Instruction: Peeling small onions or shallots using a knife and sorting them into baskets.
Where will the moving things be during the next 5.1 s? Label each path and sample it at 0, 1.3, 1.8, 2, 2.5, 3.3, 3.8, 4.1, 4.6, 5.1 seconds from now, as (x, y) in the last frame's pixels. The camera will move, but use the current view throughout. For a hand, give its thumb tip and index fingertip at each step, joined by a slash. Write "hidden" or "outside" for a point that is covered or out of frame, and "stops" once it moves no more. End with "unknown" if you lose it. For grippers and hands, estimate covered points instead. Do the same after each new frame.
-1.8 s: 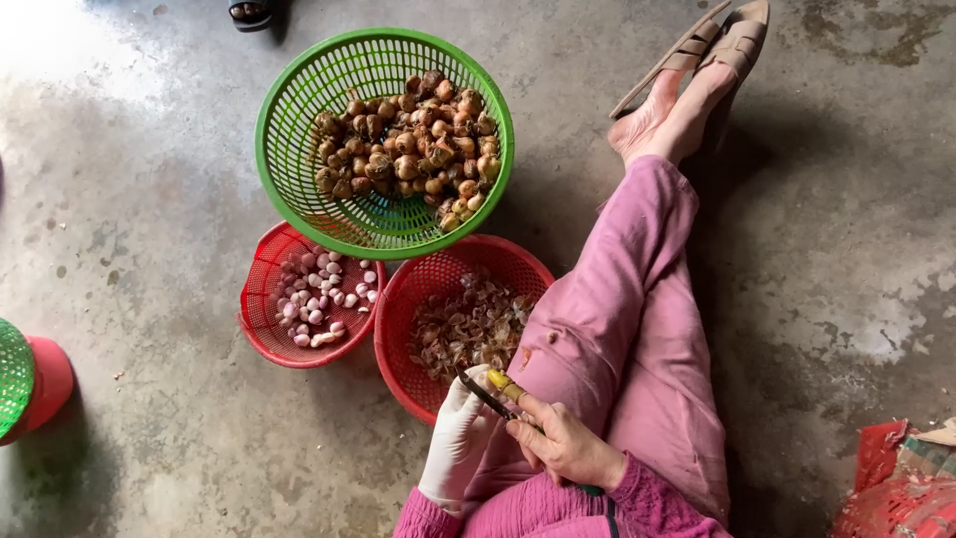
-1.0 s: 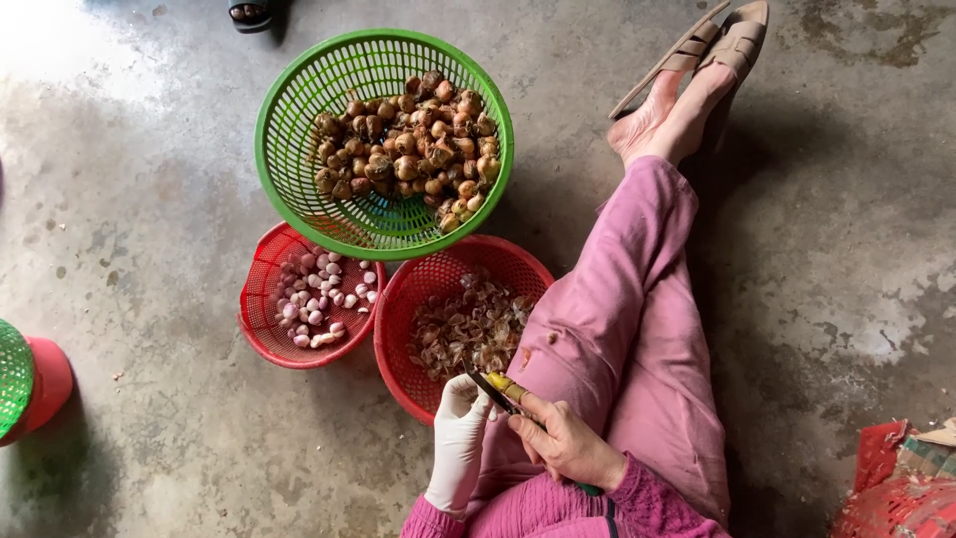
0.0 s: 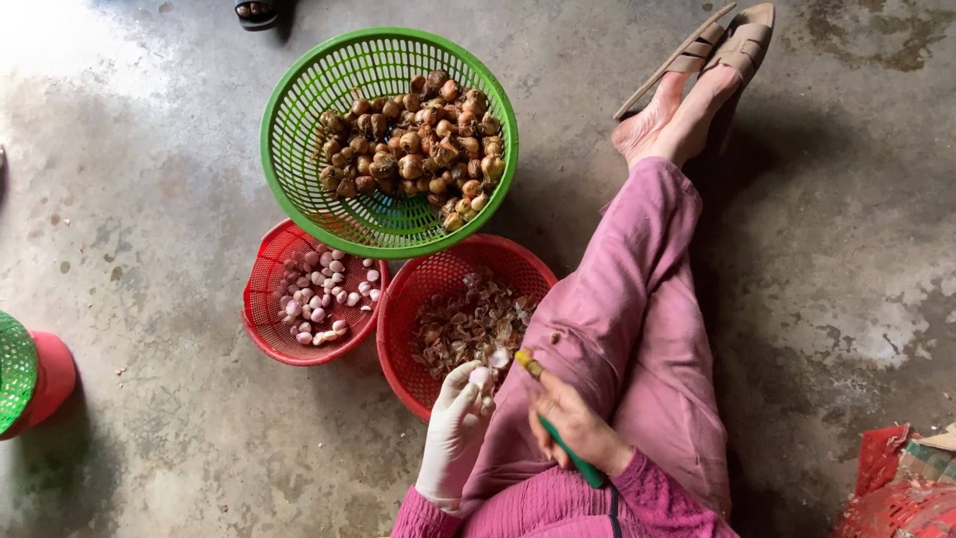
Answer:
green-handled knife: (550, 424) (532, 408) (531, 432) (547, 422) (533, 433) (533, 426) stops
small pale shallot with a tail: (481, 377) (491, 389) (485, 386) (471, 376) (134, 361) stops
small pale shallot: hidden hidden hidden hidden (485, 370) (484, 385) (494, 380) (492, 384) stops
left hand: (474, 389)/(476, 363) (495, 395)/(488, 387) (474, 384)/(490, 372) (473, 379)/(480, 362) (475, 386)/(475, 355) (486, 393)/(481, 380) (490, 394)/(490, 369) (489, 389)/(492, 373) (486, 394)/(486, 384) (497, 398)/(490, 379)
right hand: (533, 392)/(516, 355) (512, 405)/(504, 371) (509, 411)/(488, 388) (533, 397)/(509, 372) (516, 413)/(498, 370) (517, 417)/(497, 381) (520, 404)/(506, 382) (530, 393)/(514, 358) (526, 409)/(500, 391) (530, 406)/(499, 386)

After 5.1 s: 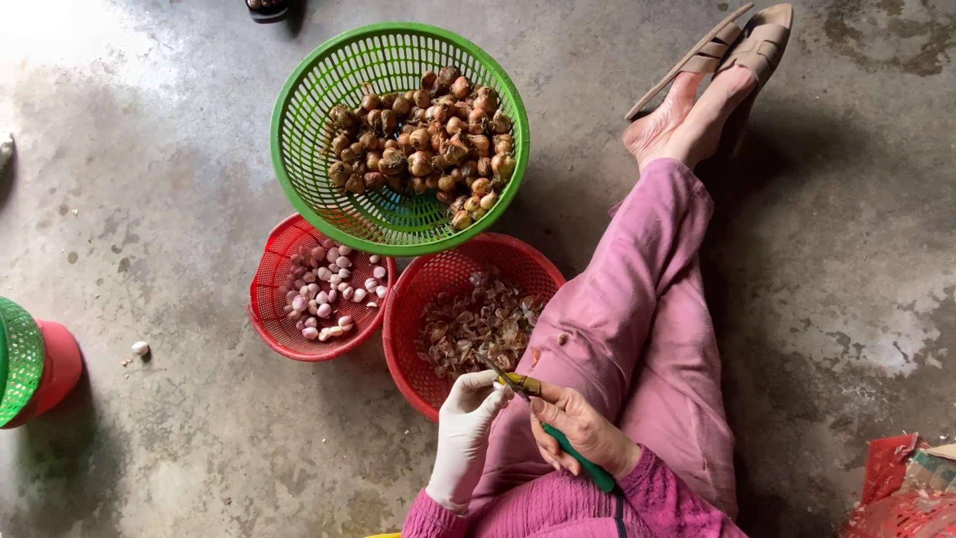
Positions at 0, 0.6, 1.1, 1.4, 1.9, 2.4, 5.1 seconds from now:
green-handled knife: (545, 426) (539, 434) (539, 433) (538, 430) (550, 418) (531, 427) (917, 358)
small pale shallot: (500, 387) (494, 388) (500, 392) (496, 387) (498, 375) (394, 348) hidden
left hand: (502, 397)/(494, 378) (496, 394)/(492, 381) (496, 397)/(495, 377) (499, 391)/(495, 379) (484, 391)/(484, 377) (391, 358)/(393, 345) (336, 364)/(337, 351)
right hand: (535, 406)/(504, 384) (530, 417)/(506, 398) (524, 415)/(500, 390) (522, 415)/(501, 388) (540, 394)/(513, 373) (515, 397)/(490, 370) (912, 360)/(892, 385)

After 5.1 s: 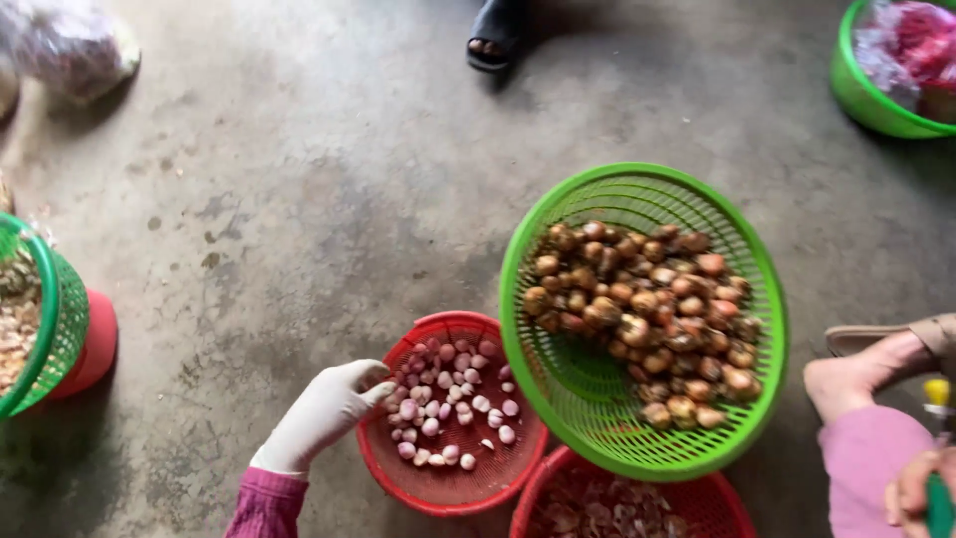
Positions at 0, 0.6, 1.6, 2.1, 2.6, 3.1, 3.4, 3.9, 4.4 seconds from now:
green-handled knife: (940, 471) outside (557, 500) (540, 484) (542, 474) (543, 493) (559, 487) (542, 483) (545, 489)
left hand: (385, 393)/(386, 382) (476, 266)/(469, 269) (504, 451)/(500, 437) (505, 462)/(494, 423) (519, 471)/(508, 436) (516, 456)/(506, 429) (501, 443)/(497, 421) (498, 449)/(500, 430) (503, 454)/(503, 438)
right hand: (934, 471)/(916, 495) (812, 302)/(824, 320) (554, 481)/(527, 443) (535, 483)/(520, 436) (537, 474)/(527, 441) (543, 474)/(531, 445) (551, 462)/(549, 412) (536, 482)/(521, 435) (543, 486)/(523, 442)

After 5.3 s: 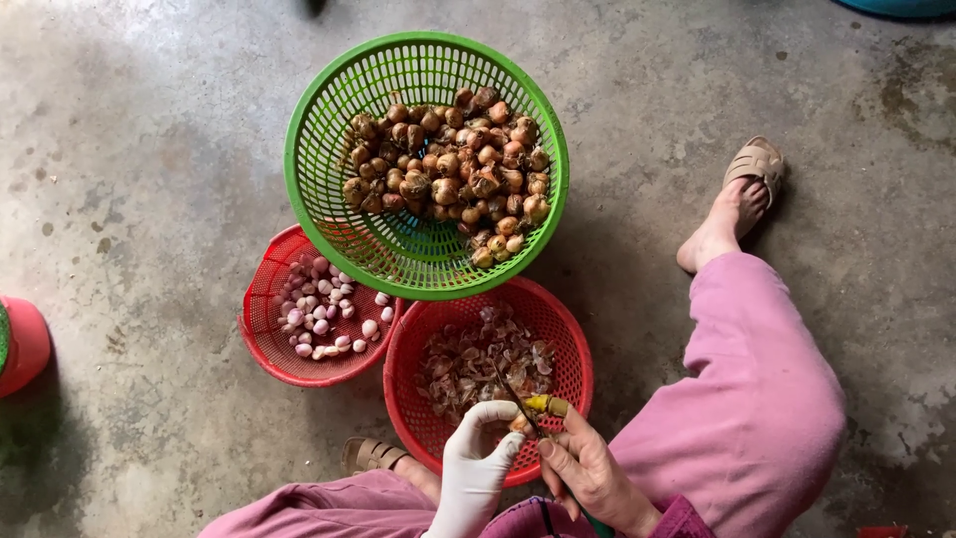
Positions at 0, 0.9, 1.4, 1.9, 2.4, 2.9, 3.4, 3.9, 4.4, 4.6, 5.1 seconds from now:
green-handled knife: (548, 444) (558, 461) (555, 464) (556, 460) (557, 455) (554, 452) (542, 455) (557, 450) (563, 444) (560, 452) (541, 450)
round brown shallot: (520, 424) (513, 418) (510, 410) (507, 415) (514, 410) (510, 398) (507, 396) (513, 394) (512, 400) stops
small pinkish shallot clove: hidden hidden hidden hidden hidden hidden hidden hidden hidden (549, 371) (534, 333)
left hand: (521, 437)/(511, 410) (509, 428)/(508, 405) (504, 425)/(503, 394) (502, 425)/(501, 397) (506, 415)/(516, 395) (502, 417)/(504, 390) (516, 411)/(513, 391) (506, 407)/(506, 382) (504, 405)/(503, 387) (497, 398)/(496, 384) (507, 411)/(507, 398)
right hand: (543, 448)/(526, 409) (553, 448)/(525, 406) (546, 452)/(523, 399) (550, 450)/(521, 408) (555, 444)/(527, 408) (552, 439)/(529, 408) (539, 450)/(515, 414) (555, 431)/(534, 390) (560, 421)/(535, 391) (540, 435)/(546, 373) (534, 451)/(522, 400)

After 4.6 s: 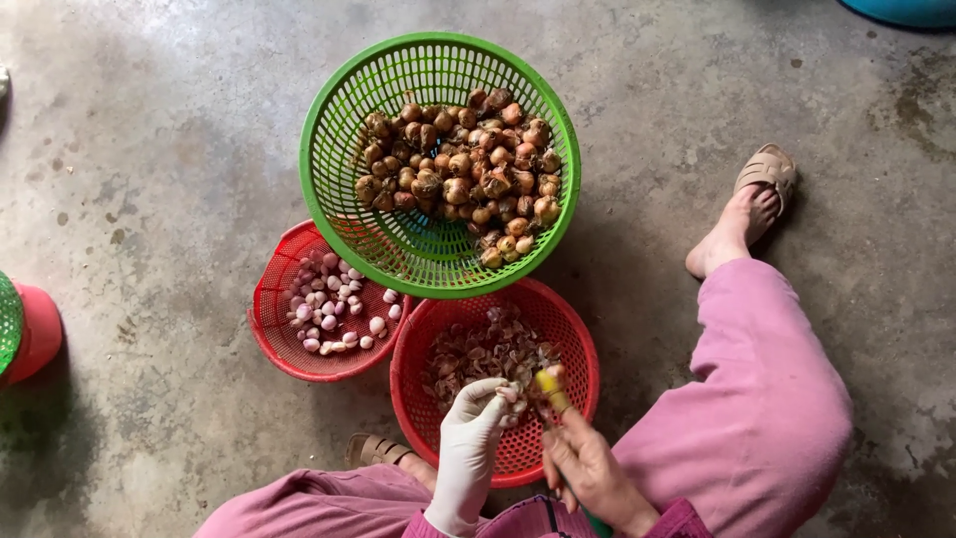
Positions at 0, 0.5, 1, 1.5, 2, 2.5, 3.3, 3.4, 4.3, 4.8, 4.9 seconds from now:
green-handled knife: (565, 454) (545, 452) (549, 450) (555, 455) (548, 453) (552, 461) (543, 455) (543, 456) (531, 474) (560, 467) (575, 468)
round brown shallot: (509, 393) (511, 401) (505, 411) (512, 401) (512, 405) (516, 404) (497, 410) (497, 410) hidden hidden hidden
small pinkish shallot clove: (554, 372) (540, 334) (540, 334) (540, 334) (540, 334) (540, 334) (540, 334) (540, 334) (540, 334) (537, 324) (542, 338)
left hand: (502, 398)/(502, 385) (512, 411)/(512, 399) (515, 417)/(510, 402) (510, 410)/(505, 388) (511, 411)/(507, 393) (517, 414)/(512, 402) (505, 419)/(501, 400) (503, 417)/(497, 402) (501, 351)/(503, 336) (528, 337)/(526, 325) (529, 353)/(530, 333)
right hand: (545, 437)/(552, 375) (538, 453)/(527, 401) (540, 448)/(522, 436) (554, 435)/(532, 403) (545, 445)/(531, 395) (550, 444)/(531, 401) (533, 452)/(517, 411) (535, 451)/(519, 407) (521, 477)/(496, 431) (550, 463)/(528, 414) (562, 449)/(549, 393)

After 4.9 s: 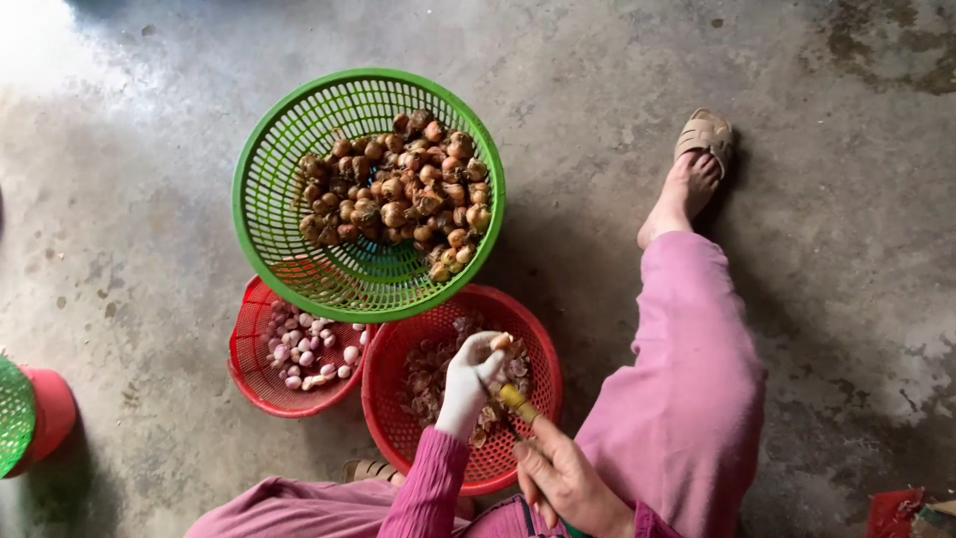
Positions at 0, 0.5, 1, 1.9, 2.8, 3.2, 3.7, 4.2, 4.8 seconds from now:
green-handled knife: (535, 466) (512, 471) (505, 460) (509, 469) (506, 463) (506, 462) (513, 458) (513, 470) (519, 458)
small pinkish shallot clove: (500, 342) (459, 413) (434, 416) (451, 416) (451, 425) (451, 427) (453, 428) (455, 424) (454, 420)
left hand: (500, 357)/(500, 338) (470, 424)/(465, 398) (452, 429)/(454, 398) (464, 428)/(463, 406) (469, 437)/(468, 412) (466, 437)/(470, 412) (468, 432)/(473, 410) (470, 429)/(470, 409) (467, 427)/(468, 402)
right hand: (518, 449)/(506, 395) (507, 456)/(488, 402) (505, 447)/(479, 416) (505, 456)/(485, 411) (505, 454)/(481, 411) (510, 453)/(482, 416) (514, 446)/(490, 409) (505, 459)/(486, 415) (513, 444)/(496, 412)

